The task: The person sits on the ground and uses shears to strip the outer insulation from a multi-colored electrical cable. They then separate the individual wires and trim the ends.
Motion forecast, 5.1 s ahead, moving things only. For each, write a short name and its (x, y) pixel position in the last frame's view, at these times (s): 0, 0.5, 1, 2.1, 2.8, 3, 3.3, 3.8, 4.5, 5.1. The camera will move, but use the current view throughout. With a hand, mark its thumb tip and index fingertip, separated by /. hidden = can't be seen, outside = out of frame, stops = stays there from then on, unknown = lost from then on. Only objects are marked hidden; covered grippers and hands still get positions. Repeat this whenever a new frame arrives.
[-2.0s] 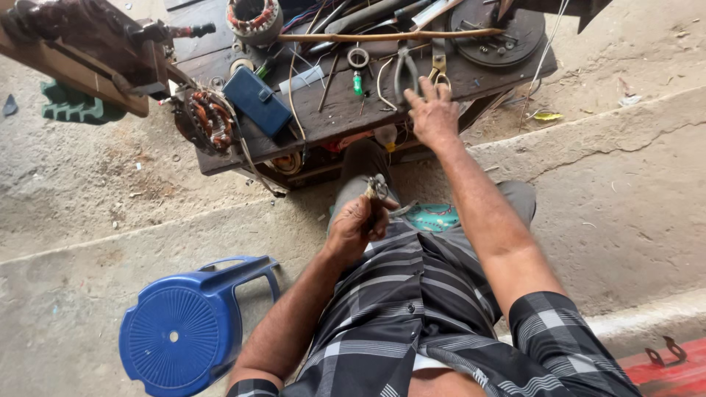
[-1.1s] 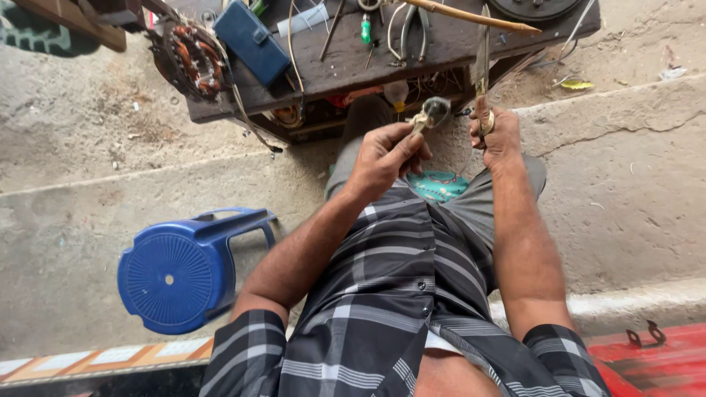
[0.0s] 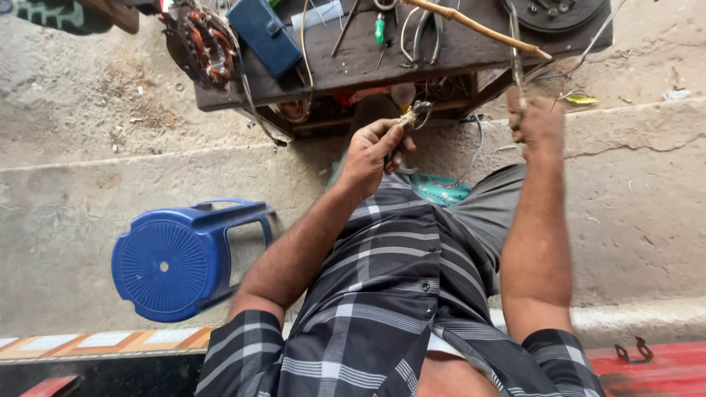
large brass-handled shears: (518, 83) (584, 97) (474, 179) (533, 125) (536, 156) (533, 163) (539, 162) (501, 192) (478, 162) (470, 173)
grey cable with multi-colored wires: (417, 114) (421, 122) (446, 132) (456, 152) (461, 162) (459, 163) (461, 163) (447, 140) (464, 139) (465, 150)
left hand: (396, 128)/(406, 126) (402, 140)/(411, 132) (425, 156)/(422, 125) (437, 180)/(443, 157) (448, 183)/(436, 175) (445, 177)/(448, 165) (438, 178)/(448, 163) (429, 152)/(433, 148) (439, 174)/(445, 150) (432, 179)/(444, 157)
right hand: (514, 90)/(514, 107) (586, 113)/(554, 122) (449, 217)/(475, 199) (474, 162)/(486, 148) (469, 169)/(485, 161) (466, 171)/(485, 164) (467, 169)/(490, 164) (466, 211)/(505, 200) (441, 198)/(499, 172) (441, 205)/(482, 187)

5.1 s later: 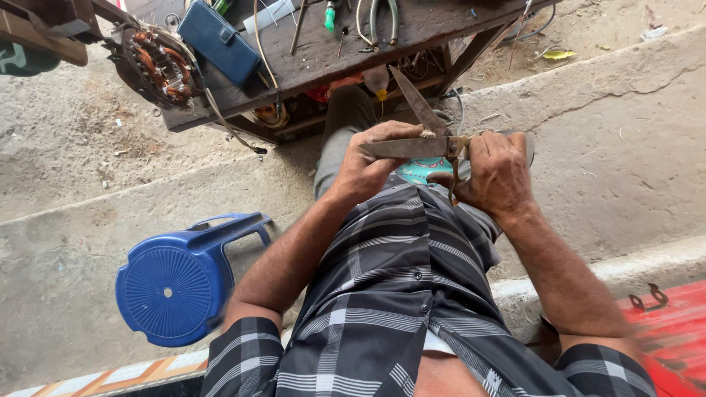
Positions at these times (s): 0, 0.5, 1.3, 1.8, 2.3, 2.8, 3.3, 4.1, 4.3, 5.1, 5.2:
large brass-handled shears: (447, 146) (439, 146) (421, 96) (439, 19) (428, 6) stops
grey cable with multi-colored wires: (441, 121) (426, 133) (364, 111) (359, 103) (394, 87) (404, 118) (421, 124) (412, 158) (437, 125) (452, 131) (452, 132)
left hand: (412, 157)/(420, 132) (409, 148)/(416, 122) (351, 106)/(352, 110) (341, 101)/(350, 106) (373, 90)/(379, 94) (390, 108)/(389, 113) (402, 111)/(416, 101) (421, 129)/(422, 138) (413, 115)/(415, 104) (436, 160)/(443, 154) (435, 153)/(438, 142)
right hand: (426, 182)/(468, 156) (437, 190)/(454, 184) (426, 143)/(438, 134) (437, 58)/(458, 68) (411, 61)/(399, 71) (412, 104)/(407, 106) (425, 117)/(423, 111) (428, 159)/(427, 147) (453, 122)/(453, 114) (444, 141)/(441, 130) (443, 137)/(444, 133)

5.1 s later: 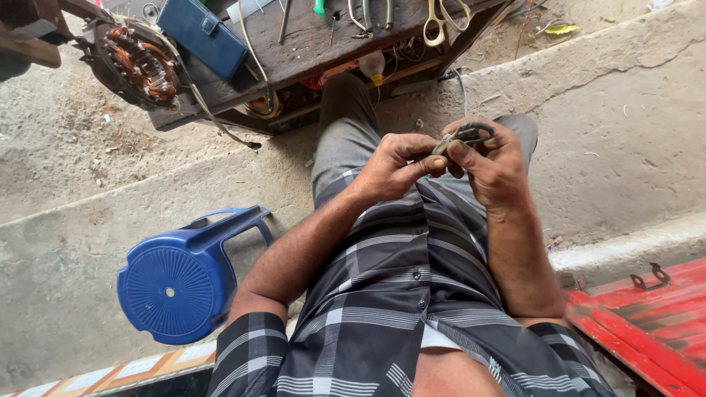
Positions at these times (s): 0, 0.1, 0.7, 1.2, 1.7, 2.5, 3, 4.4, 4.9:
grey cable with multi-colored wires: (461, 135) (461, 135) (462, 153) (461, 140) (457, 136) (455, 136) (432, 146) (445, 130) (450, 151)
left hand: (444, 165)/(452, 158) (443, 157)/(446, 145) (433, 164)/(436, 176) (432, 157)/(437, 143) (438, 164)/(439, 150) (434, 116)/(443, 119) (419, 111)/(426, 117) (418, 116)/(429, 118) (413, 133)/(425, 134)
right hand: (453, 146)/(449, 133) (452, 142)/(453, 136) (462, 144)/(460, 134) (485, 118)/(490, 105) (465, 141)/(456, 147) (455, 142)/(453, 140) (444, 149)/(440, 143) (456, 141)/(444, 123) (471, 152)/(455, 137)

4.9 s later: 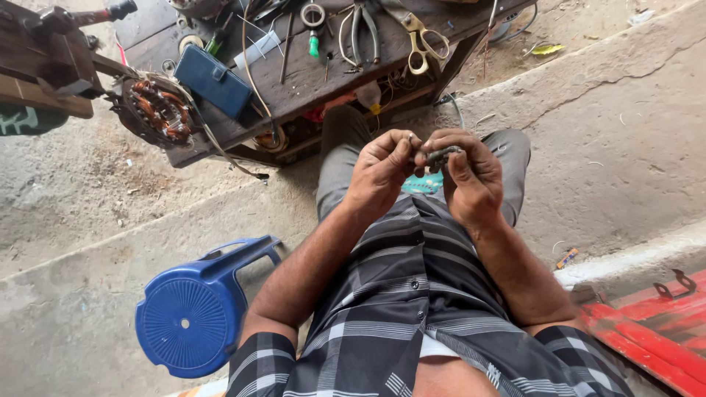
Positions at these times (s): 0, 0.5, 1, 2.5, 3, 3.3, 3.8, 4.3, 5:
grey cable with multi-colored wires: (439, 154) (429, 159) (476, 191) (509, 137) (492, 150) (480, 146) (473, 119) (388, 119) (431, 109)
left hand: (403, 141)/(415, 141) (403, 131)/(416, 131) (398, 177)/(413, 180) (482, 230)/(488, 224) (457, 245)/(463, 238) (454, 140)/(468, 127) (460, 133)/(467, 128) (368, 38)/(384, 47) (435, 113)/(428, 101)
right hand: (458, 153)/(441, 140) (448, 187)/(440, 153) (511, 173)/(485, 175) (587, 69)/(575, 83) (561, 63)/(555, 64) (572, 74)/(545, 60) (524, 129)/(516, 107) (415, 238)/(408, 229) (443, 89)/(460, 97)

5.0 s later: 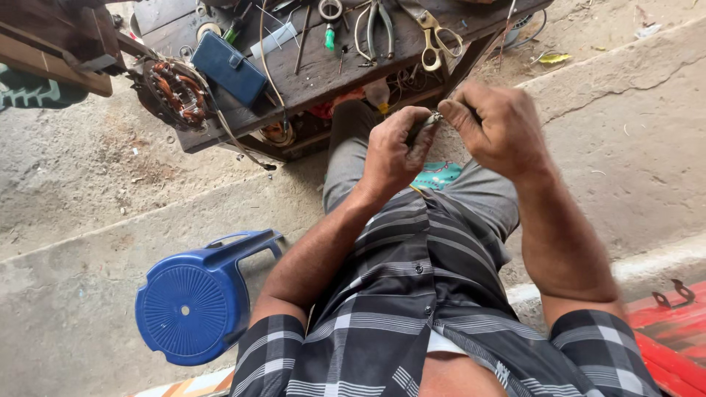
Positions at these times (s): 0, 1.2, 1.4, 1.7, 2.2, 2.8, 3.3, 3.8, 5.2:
grey cable with multi-colored wires: (432, 121) (378, 121) (379, 112) (383, 107) (384, 108) (390, 116) (393, 136) (353, 138) (369, 157)
left hand: (436, 125)/(430, 114) (335, 63)/(357, 69) (323, 57)/(346, 60) (324, 49)/(342, 59) (332, 53)/(356, 58) (346, 53)/(370, 60) (352, 64)/(372, 74) (274, 68)/(294, 73) (350, 162)/(353, 137)
right hand: (444, 103)/(460, 112) (439, 168)/(439, 181) (472, 119)/(469, 129) (401, 145)/(425, 93) (430, 110)/(397, 128) (399, 118)/(395, 146) (370, 204)/(375, 200) (322, 236)/(288, 233) (413, 163)/(413, 173)

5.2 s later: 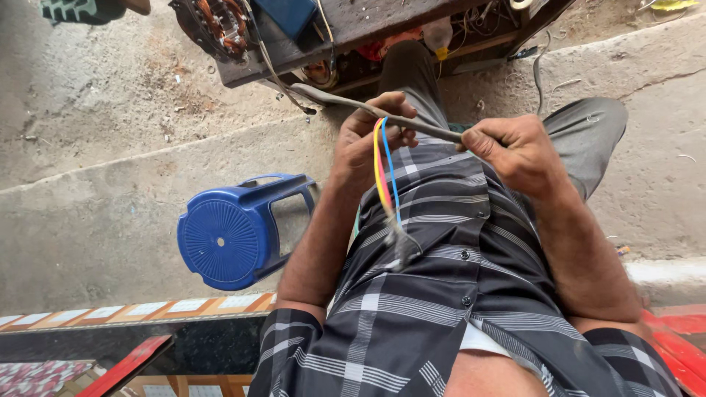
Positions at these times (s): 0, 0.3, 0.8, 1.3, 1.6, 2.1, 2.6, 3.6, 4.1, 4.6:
grey cable with multi-colored wires: (414, 125) (416, 125) (425, 128) (426, 125) (432, 121) (429, 125) (431, 133) (444, 133) (435, 144) (435, 151)
left hand: (391, 129)/(398, 98) (389, 125)/(399, 112) (399, 133)/(398, 117) (403, 131)/(407, 109) (388, 116)/(401, 101) (373, 112)/(379, 105) (361, 115)/(367, 106) (345, 120)/(375, 133) (344, 122)/(372, 132) (336, 125)/(364, 133)
right hand: (465, 138)/(462, 148) (468, 128)/(460, 139) (460, 148)/(478, 135) (474, 145)/(489, 128) (477, 142)/(485, 124) (488, 139)/(494, 126) (487, 143)/(496, 128) (506, 131)/(512, 130) (489, 144)/(491, 140) (487, 156)/(487, 148)

